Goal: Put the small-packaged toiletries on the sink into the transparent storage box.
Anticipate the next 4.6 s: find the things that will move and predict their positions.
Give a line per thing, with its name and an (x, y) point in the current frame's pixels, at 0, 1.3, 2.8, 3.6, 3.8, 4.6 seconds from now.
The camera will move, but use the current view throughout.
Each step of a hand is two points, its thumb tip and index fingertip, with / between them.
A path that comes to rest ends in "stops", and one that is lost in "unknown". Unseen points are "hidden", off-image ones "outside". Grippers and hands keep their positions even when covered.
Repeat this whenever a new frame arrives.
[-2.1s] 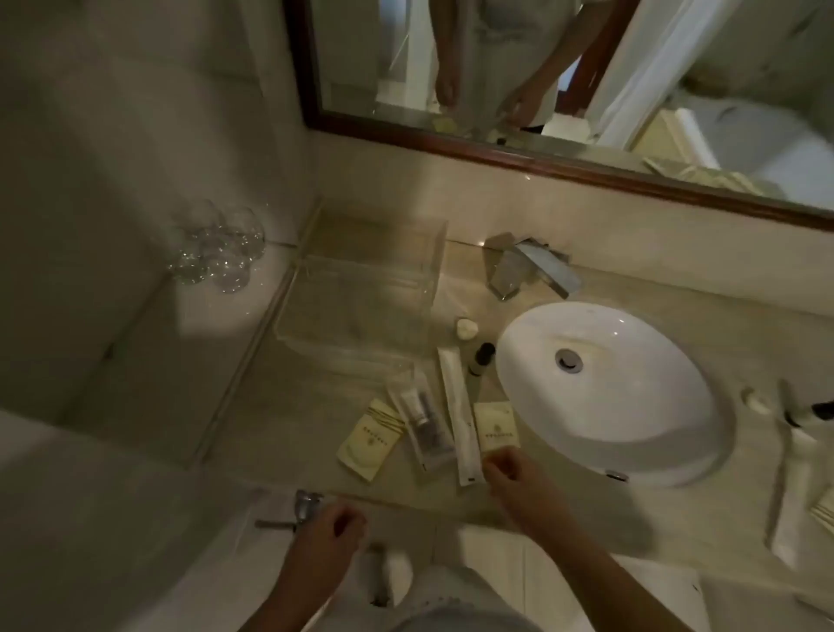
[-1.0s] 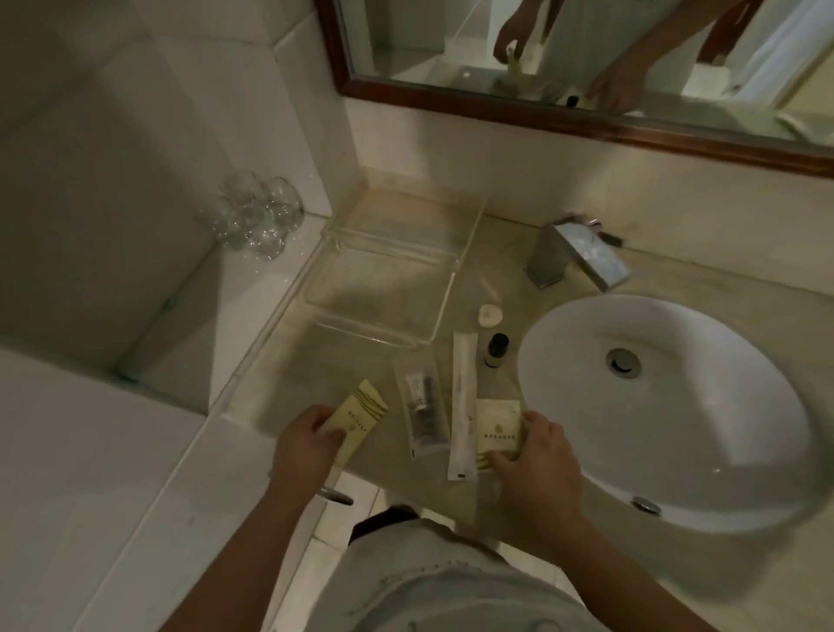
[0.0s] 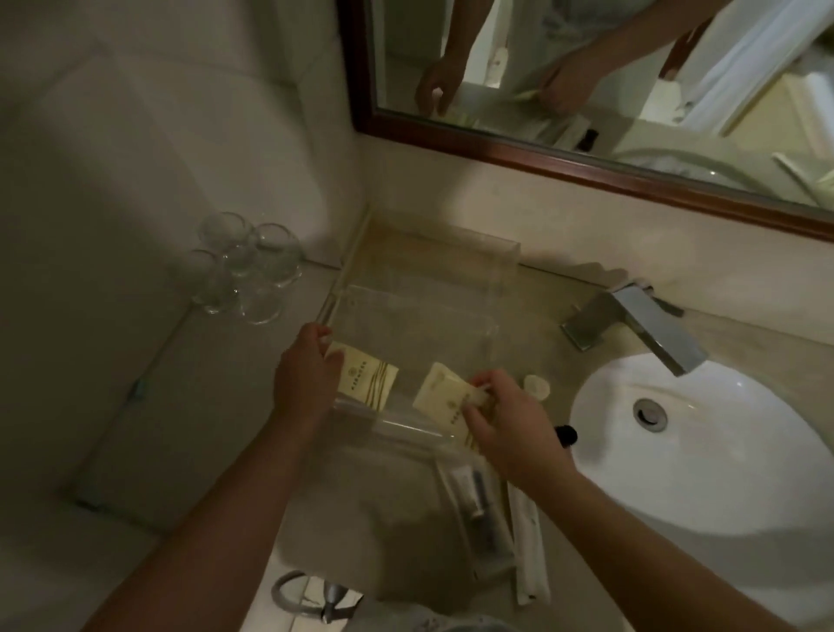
yellow striped sachet: (450, 400) (435, 385) stops
small black-capped bottle: (564, 437) hidden (438, 426) (366, 341) stops
small round wrapped soap: (536, 387) (536, 387) (536, 387) (537, 387) (515, 364) (400, 352)
left hand: (340, 352)/(330, 331) (412, 431)/(419, 419) (440, 432)/(444, 414) (352, 347)/(361, 326) (355, 349)/(365, 328) (352, 343)/(358, 323)
right hand: (462, 402)/(466, 388) (487, 414)/(489, 397) (431, 441)/(432, 424) (520, 394)/(532, 370) (499, 371)/(513, 346) (389, 357)/(399, 333)

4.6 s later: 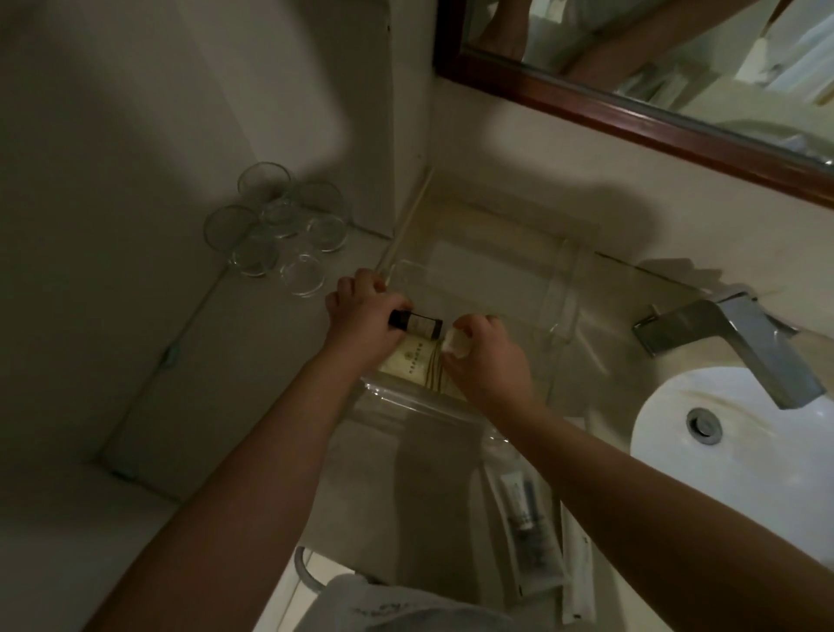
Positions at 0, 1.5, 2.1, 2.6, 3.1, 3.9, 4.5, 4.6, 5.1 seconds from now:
small black-capped bottle: (417, 324) (399, 320) (413, 320) stops
small round wrapped soap: (456, 343) (382, 353) stops
long white toiletry packet: (576, 554) (576, 554) (576, 554) (573, 475) (502, 407) (469, 319) stops
translucent razor kit packet: (526, 521) (526, 521) (526, 521) (526, 521) (526, 521) (526, 493) (477, 484) (476, 467) (475, 375)
left hand: (403, 327)/(411, 305) (354, 381)/(361, 357) (480, 453)/(481, 436) (591, 507)/(562, 478) (482, 384)/(475, 376) (548, 504)/(505, 464) (494, 501)/(475, 473) (489, 475)/(472, 450) (453, 393)/(438, 382)
right hand: (444, 348)/(456, 321) (402, 337)/(405, 319) (564, 494)/(599, 467) (588, 517)/(591, 510) (578, 458)/(570, 456) (528, 363)/(526, 360) (524, 357)/(534, 332) (522, 375)/(515, 356) (514, 407)/(519, 409)

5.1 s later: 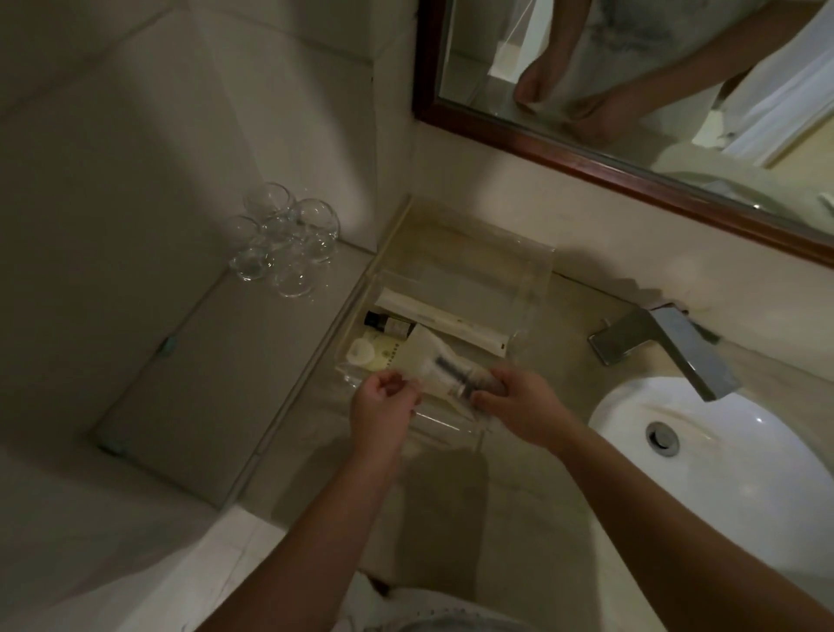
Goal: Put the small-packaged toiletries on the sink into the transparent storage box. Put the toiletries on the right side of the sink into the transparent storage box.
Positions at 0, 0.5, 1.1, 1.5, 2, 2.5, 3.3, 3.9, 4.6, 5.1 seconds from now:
long white toiletry packet: hidden hidden hidden hidden outside outside outside outside outside (485, 575)
small black-capped bottle: hidden hidden hidden hidden outside outside outside outside outside (595, 509)
left hand: (421, 383)/(408, 374) (401, 379)/(392, 363) (442, 424)/(450, 376) (477, 444)/(485, 397) outside outside outside outside outside (493, 579)/(486, 569)
right hand: (476, 397)/(480, 400) (475, 386)/(475, 376) (460, 389)/(468, 369) (526, 432)/(531, 406) outside outside outside outside outside (578, 518)/(573, 508)

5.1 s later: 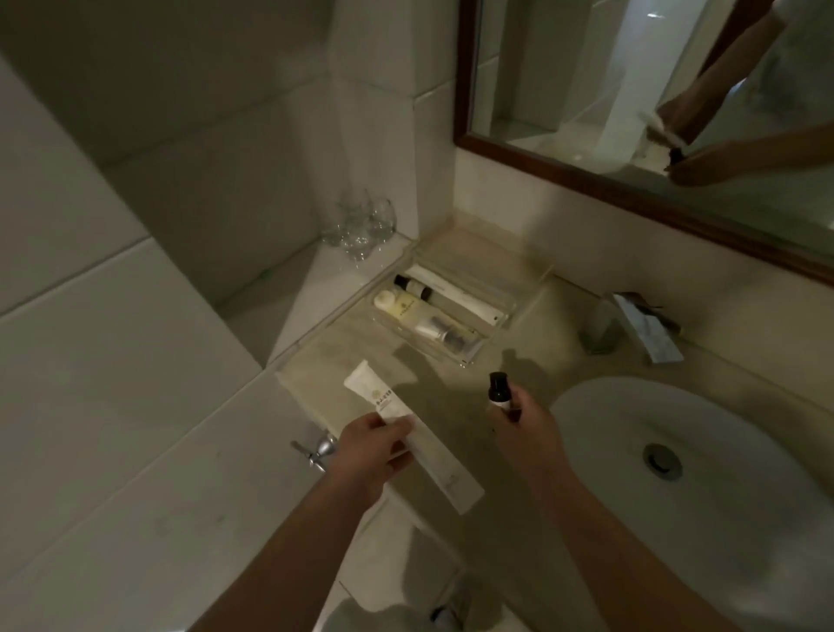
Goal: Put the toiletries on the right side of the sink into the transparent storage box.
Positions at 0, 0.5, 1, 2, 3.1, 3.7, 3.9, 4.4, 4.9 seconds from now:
long white toiletry packet: (414, 437) (393, 322) (377, 297) (452, 296) (445, 308) (453, 297) (454, 294) stops
small black-capped bottle: (500, 394) (477, 317) (442, 302) stops
left hand: (412, 422)/(411, 418) (386, 303)/(385, 302) (365, 278)/(367, 283) (408, 262)/(409, 266) (394, 273)/(394, 264) (409, 261)/(405, 252) (412, 260)/(407, 250) (410, 270)/(400, 248) (414, 271)/(399, 251)
right hand: (491, 407)/(489, 399) (476, 319)/(478, 309) (447, 301)/(450, 293) (481, 313)/(479, 313) (485, 314)/(492, 308) (490, 311)/(505, 312) (481, 304)/(493, 303) (473, 311)/(487, 307) (467, 309)/(486, 305)

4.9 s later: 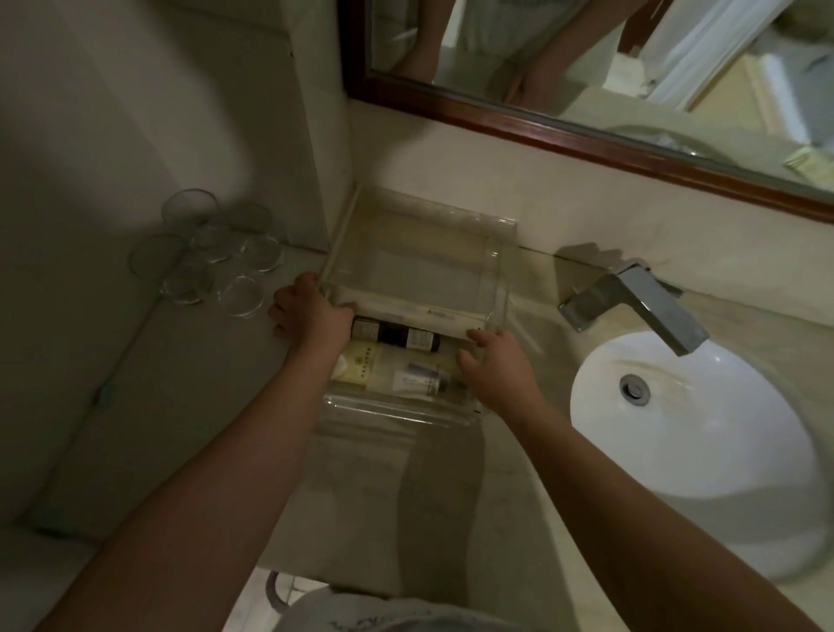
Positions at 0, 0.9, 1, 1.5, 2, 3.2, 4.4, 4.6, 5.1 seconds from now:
yellow striped sachet: hidden outside outside outside outside outside (389, 391) (376, 377) (364, 368)
yellow striped sachet: hidden outside outside outside outside outside (470, 412) (456, 386) (446, 378)
left hand: (352, 306)/(313, 279) outside outside outside outside outside (389, 410)/(385, 397) (374, 397)/(370, 384) (362, 386)/(348, 375)
right hand: (460, 347)/(470, 326) outside outside outside outside outside (489, 398)/(485, 379) (476, 371)/(470, 361) (472, 387)/(483, 373)

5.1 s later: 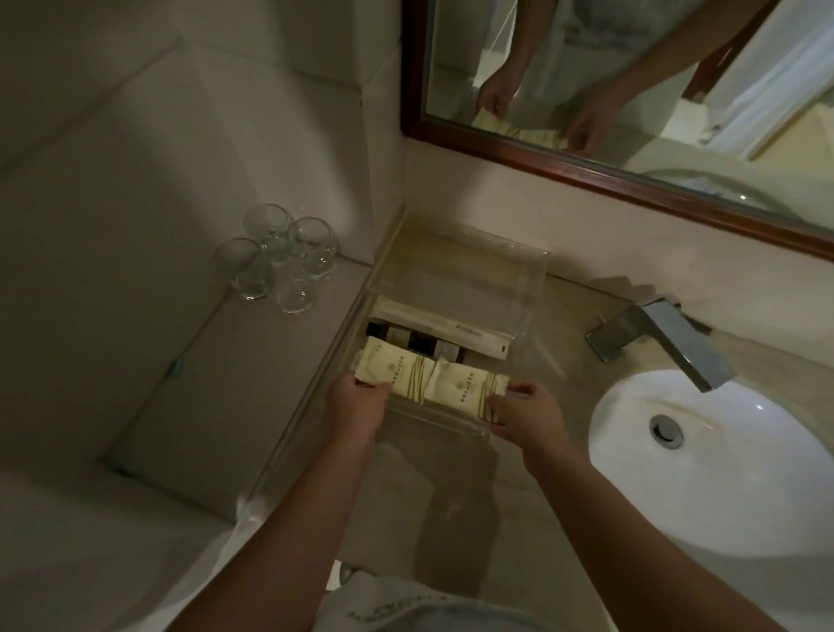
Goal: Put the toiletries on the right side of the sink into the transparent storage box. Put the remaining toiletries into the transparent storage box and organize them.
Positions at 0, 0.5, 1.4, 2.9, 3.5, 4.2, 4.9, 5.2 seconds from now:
yellow striped sachet: (394, 369) (385, 369) (387, 352) (413, 372) (413, 372) hidden hidden hidden
yellow striped sachet: (468, 388) (462, 391) (499, 367) (471, 396) (460, 394) (514, 449) hidden hidden
left hand: (390, 384)/(379, 373) (382, 379)/(369, 370) (386, 368)/(377, 359) (435, 422)/(446, 379) (441, 426)/(449, 382) (710, 619)/(709, 558) outside outside
right hand: (491, 398)/(503, 386) (488, 393)/(499, 385) (516, 392)/(514, 385) (485, 405)/(503, 369) (467, 403)/(482, 374) outside/(798, 608) outside outside

